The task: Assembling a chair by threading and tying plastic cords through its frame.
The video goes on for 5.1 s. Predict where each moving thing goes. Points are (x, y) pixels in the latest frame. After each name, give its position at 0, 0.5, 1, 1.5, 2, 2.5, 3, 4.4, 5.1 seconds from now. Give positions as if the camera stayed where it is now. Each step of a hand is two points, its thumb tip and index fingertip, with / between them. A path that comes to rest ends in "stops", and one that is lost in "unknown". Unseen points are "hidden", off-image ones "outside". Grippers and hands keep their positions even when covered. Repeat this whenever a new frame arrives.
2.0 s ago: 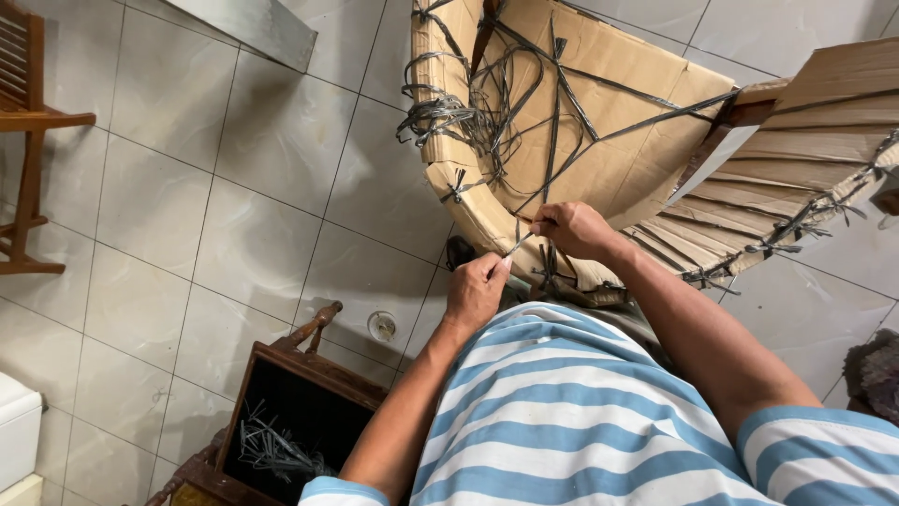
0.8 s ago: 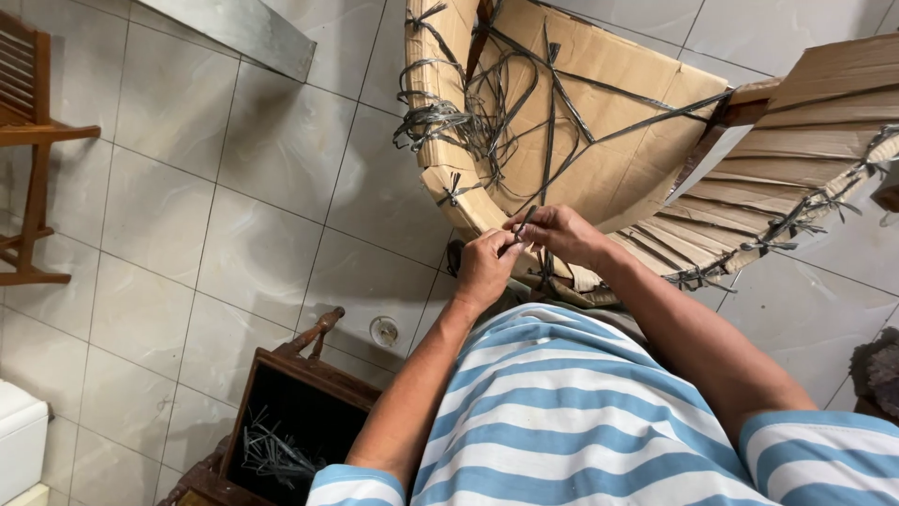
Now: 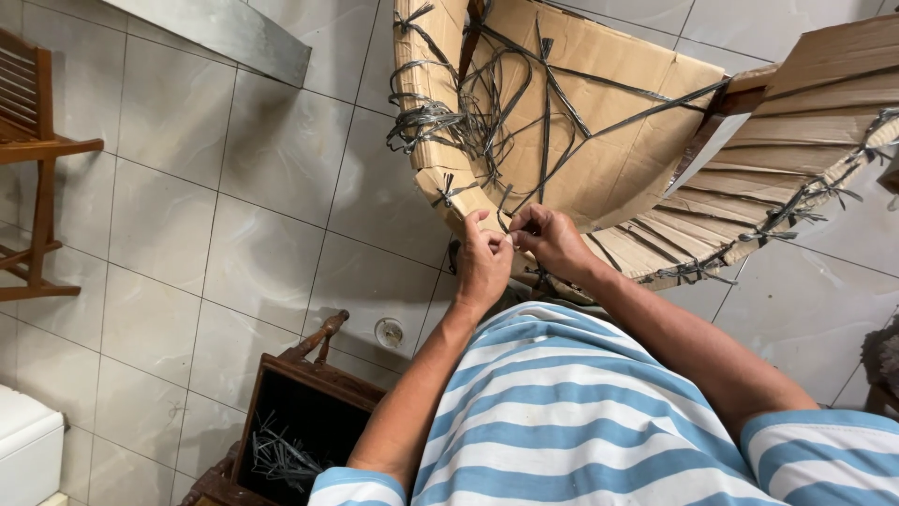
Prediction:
dark gray plastic cord: (507, 232) (503, 236) (508, 237) (512, 239) (511, 237) (514, 238) (515, 239) (520, 232) (525, 234)
left hand: (504, 234)/(489, 214) (507, 244)/(490, 208) (502, 245)/(497, 218) (510, 250)/(505, 237) (510, 249)/(505, 240) (504, 257)/(502, 255) (518, 251)/(509, 235) (513, 242)/(505, 242) (524, 250)/(517, 232)
right hand: (511, 239)/(514, 234) (512, 244)/(504, 231) (516, 238)/(509, 241) (509, 233)/(514, 245) (510, 236)/(513, 244) (516, 234)/(522, 244) (515, 234)/(518, 243) (519, 226)/(521, 235) (521, 223)/(521, 230)

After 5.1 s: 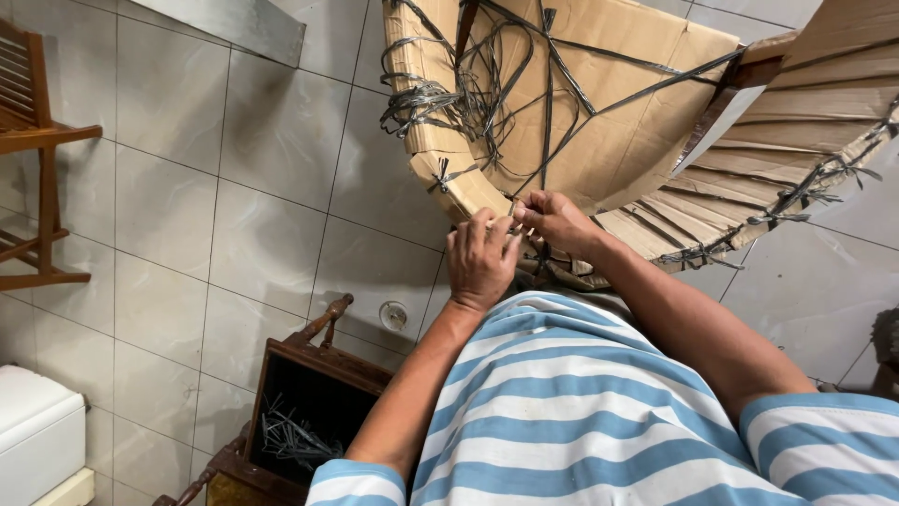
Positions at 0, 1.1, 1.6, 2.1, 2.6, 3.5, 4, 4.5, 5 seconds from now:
dark gray plastic cord: (515, 225) (508, 226) (451, 130) stops
dark gray plastic cord: hidden hidden hidden hidden hidden hidden (334, 37) (340, 8) outside
left hand: (519, 240)/(511, 221) (502, 241)/(500, 230) (447, 290)/(437, 283) (396, 327)/(396, 328) (323, 318)/(322, 321) (274, 200)/(277, 206) (256, 61)/(259, 54) (309, 4)/(312, 26) outside
right hand: (516, 211)/(517, 219) (516, 215)/(524, 222) (535, 222)/(529, 223) (499, 177)/(501, 173) (472, 137)/(475, 126) (367, 128)/(374, 124) (352, 59)/(348, 46) (368, 39)/(372, 25) (459, 79)/(462, 79)

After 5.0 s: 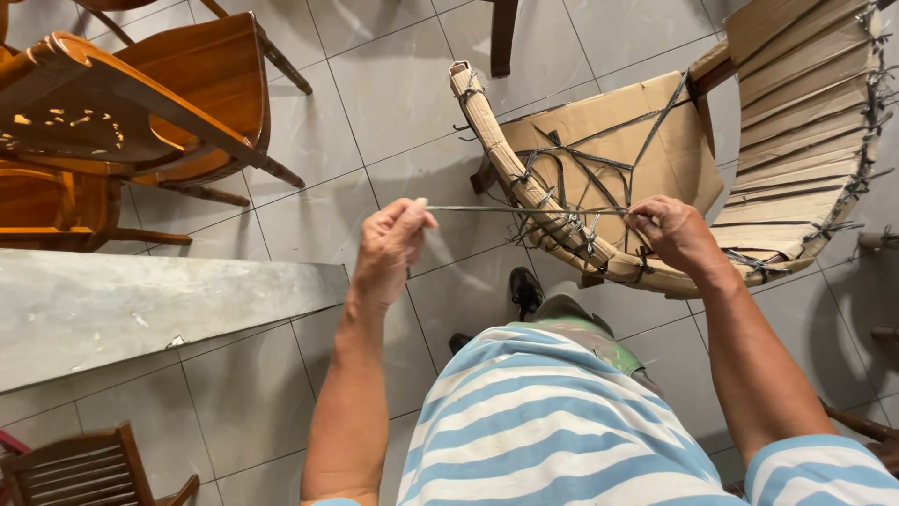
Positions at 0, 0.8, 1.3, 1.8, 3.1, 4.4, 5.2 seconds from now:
dark gray plastic cord: (527, 209) (492, 215) (490, 228) (506, 253) (464, 297) (569, 145) (613, 169)
left hand: (418, 206)/(427, 227) (290, 233)/(306, 253) (279, 231)/(296, 250) (313, 243)/(329, 258) (411, 308)/(413, 323) (569, 135)/(558, 147) (469, 175)/(469, 189)
right hand: (629, 221)/(626, 220) (670, 192)/(660, 207) (695, 209)/(679, 224) (739, 309)/(714, 304) (518, 284)/(519, 291) (583, 157)/(572, 152) (616, 142)/(614, 148)

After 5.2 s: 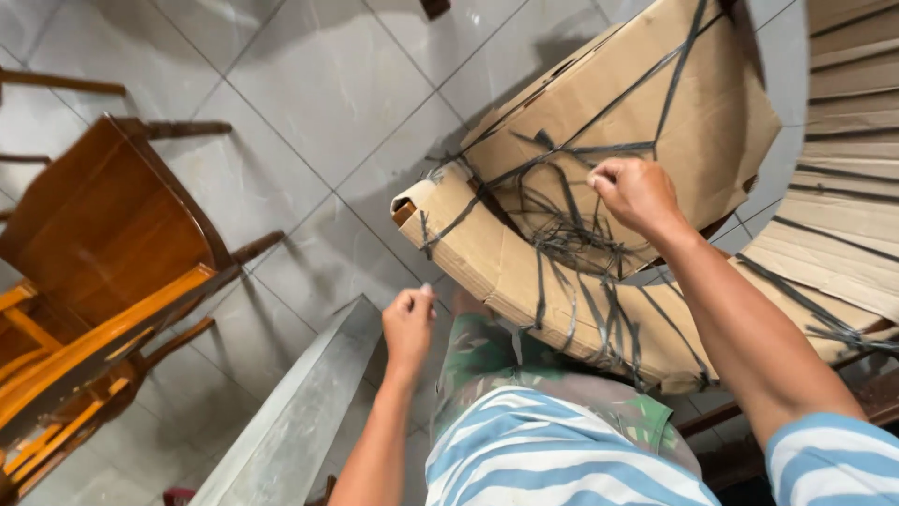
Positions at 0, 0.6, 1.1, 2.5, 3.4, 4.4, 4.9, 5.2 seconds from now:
dark gray plastic cord: (596, 214) (521, 214) (566, 222) (474, 268) (448, 264) (441, 262) (456, 260) (469, 248)
left hand: (430, 288)/(437, 301) (467, 246)/(457, 237) (421, 302)/(421, 311) (458, 272)/(465, 269) (441, 254)/(444, 265) (418, 246)/(416, 242) (449, 268)/(459, 275) (439, 279)/(443, 290)
right hand: (591, 177)/(591, 178) (513, 208)/(512, 207) (564, 193)/(569, 198) (494, 251)/(501, 252) (465, 271)/(457, 254) (453, 266)/(455, 256) (458, 255)/(460, 248) (500, 232)/(505, 231)

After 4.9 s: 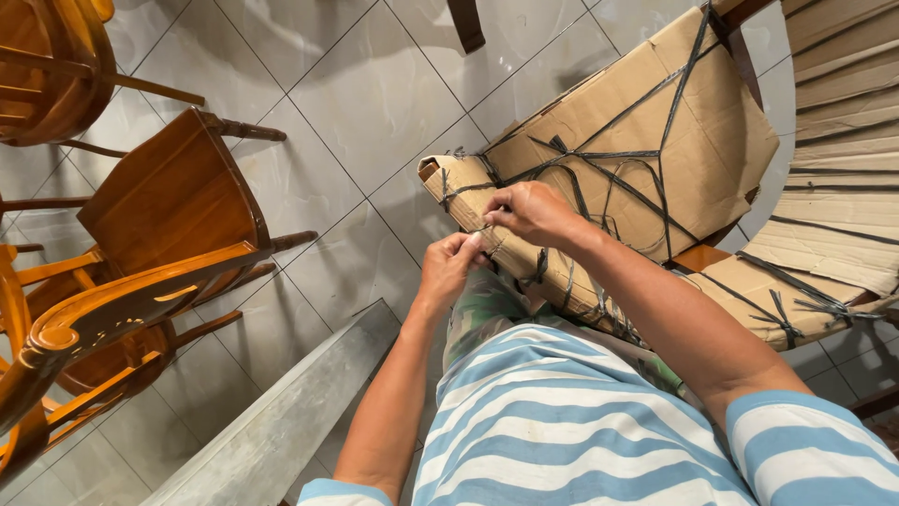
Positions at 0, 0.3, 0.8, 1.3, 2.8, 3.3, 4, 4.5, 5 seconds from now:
dark gray plastic cord: (485, 229) (497, 224) (514, 211) (495, 210) (474, 213) (483, 211) (484, 212) (479, 217) (486, 222)
left hand: (478, 238)/(486, 247) (468, 250)/(470, 262) (497, 225)/(496, 219) (497, 224)/(493, 221) (485, 223)/(463, 205) (484, 223)/(462, 204) (486, 228)/(464, 205) (480, 227)/(459, 206) (481, 228)/(471, 218)
right hand: (488, 220)/(490, 217) (527, 209)/(532, 211) (542, 195)/(548, 205) (494, 209)/(489, 212) (487, 216)/(491, 213) (488, 221)/(486, 214) (488, 213)/(491, 211) (491, 226)/(488, 220) (492, 223)/(493, 218)

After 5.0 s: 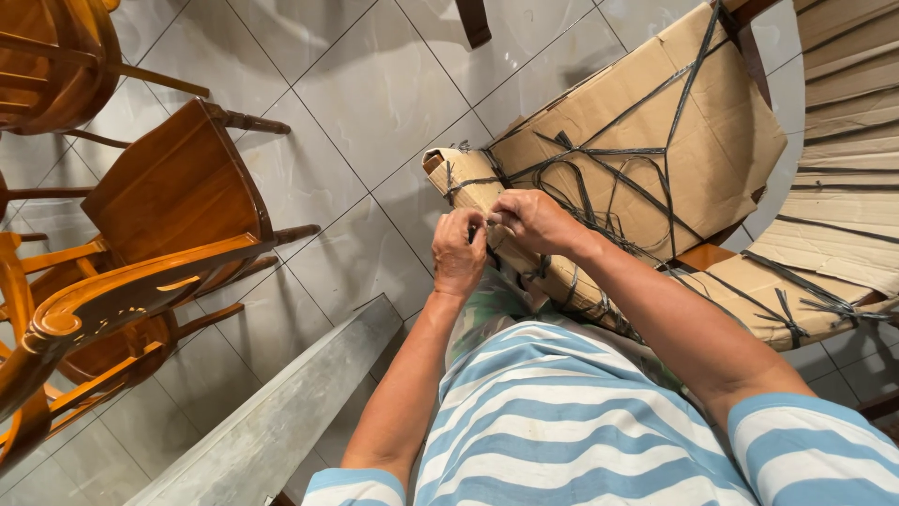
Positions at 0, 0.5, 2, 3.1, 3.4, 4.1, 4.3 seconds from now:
left hand: (483, 225)/(474, 215) (484, 231)/(485, 220) (479, 240)/(474, 241) (449, 311)/(442, 307) (439, 313)/(433, 308) (412, 425)/(412, 426) (432, 409)/(433, 409)
right hand: (495, 221)/(496, 215) (492, 220)/(495, 217) (498, 202)/(510, 206) (758, 212)/(752, 211) (786, 281)/(790, 275) (725, 231)/(724, 220) (681, 216)/(679, 209)

